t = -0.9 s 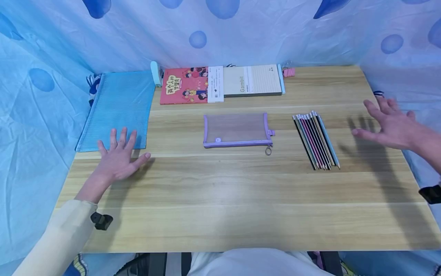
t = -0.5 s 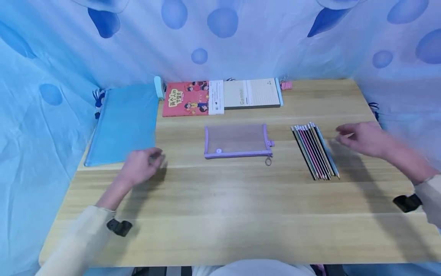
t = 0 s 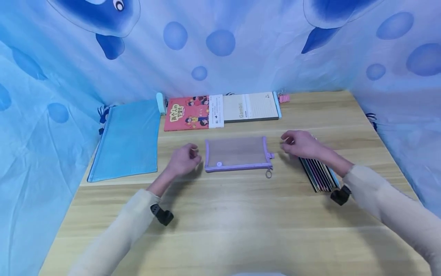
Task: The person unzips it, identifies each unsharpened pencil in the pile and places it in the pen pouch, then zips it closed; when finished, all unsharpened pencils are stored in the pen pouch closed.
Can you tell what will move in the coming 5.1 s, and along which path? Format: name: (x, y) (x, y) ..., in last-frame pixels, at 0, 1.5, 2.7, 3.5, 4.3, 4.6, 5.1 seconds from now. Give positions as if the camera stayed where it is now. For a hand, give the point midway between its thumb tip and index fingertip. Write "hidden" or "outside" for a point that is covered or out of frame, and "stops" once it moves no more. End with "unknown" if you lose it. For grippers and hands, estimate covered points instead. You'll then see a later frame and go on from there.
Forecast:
left hand: (194, 153) (266, 168) (263, 165) (257, 167) (236, 167) (224, 168) (212, 167)
right hand: (280, 144) (263, 146) (264, 146) stops

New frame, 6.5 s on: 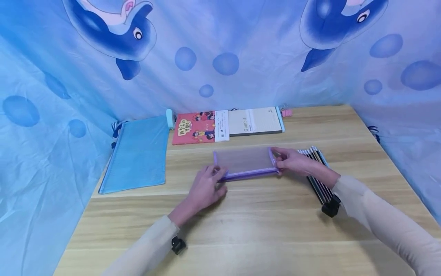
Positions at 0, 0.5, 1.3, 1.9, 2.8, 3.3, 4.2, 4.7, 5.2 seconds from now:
purple mesh pen pouch: (245, 163) (244, 165) (242, 168) (233, 176) stops
dark unsharpened pencil with pale stripe: hidden hidden (313, 184) (313, 184) (308, 181) (305, 183) (279, 172) (262, 170) (254, 171)
left hand: (223, 178) (242, 176) (243, 177) (238, 174) stops
right hand: (271, 157) (270, 159) (284, 156) (298, 162) (296, 165) (292, 169) (280, 155) (266, 156) (258, 160)

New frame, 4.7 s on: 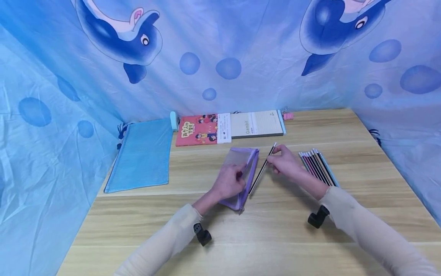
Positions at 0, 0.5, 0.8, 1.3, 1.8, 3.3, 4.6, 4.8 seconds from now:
dark unsharpened pencil with pale stripe: (263, 169) (255, 170) (251, 172) (248, 173) (244, 173) hidden hidden hidden
right hand: (267, 157) (259, 160) (254, 164) (250, 167) (248, 167) (308, 169) (307, 171) (304, 171)

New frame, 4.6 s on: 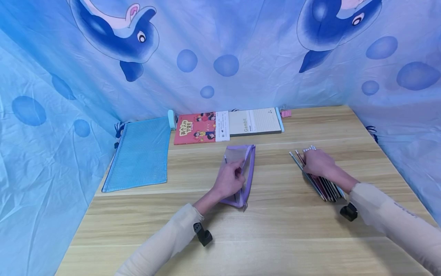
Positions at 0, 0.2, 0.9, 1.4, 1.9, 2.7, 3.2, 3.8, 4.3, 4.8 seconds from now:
red unsharpened pencil: (311, 176) (309, 174) (295, 172) (267, 163) (256, 161) (247, 168) hidden hidden hidden hidden
right hand: (305, 169) (303, 169) (288, 162) (267, 156) (256, 154) (246, 164) (268, 153) (309, 161) (315, 163) (317, 166)

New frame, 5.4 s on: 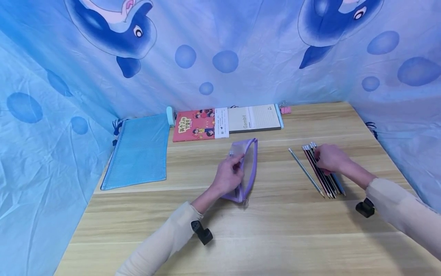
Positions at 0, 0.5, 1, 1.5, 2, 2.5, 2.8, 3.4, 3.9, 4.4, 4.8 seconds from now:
black unsharpened pencil: (322, 171) (322, 171) (321, 170) (319, 169) (318, 164) (302, 159) (283, 162) (254, 158) (248, 162) (245, 164) hidden

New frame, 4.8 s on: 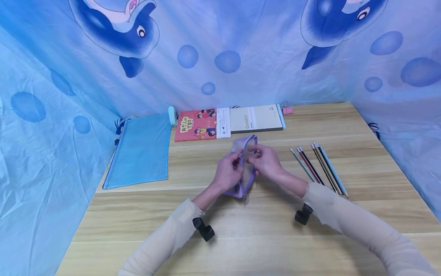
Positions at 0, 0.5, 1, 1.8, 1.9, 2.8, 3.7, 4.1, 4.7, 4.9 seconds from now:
yellow unsharpened pencil: (328, 169) (328, 169) (328, 169) (328, 169) (328, 169) (326, 166) (280, 159) (262, 155) (251, 161) (250, 162)
right hand: (246, 154) (285, 143) (319, 154) (322, 160) (321, 160) (317, 159) (279, 149) (262, 147) (250, 156) (247, 158)

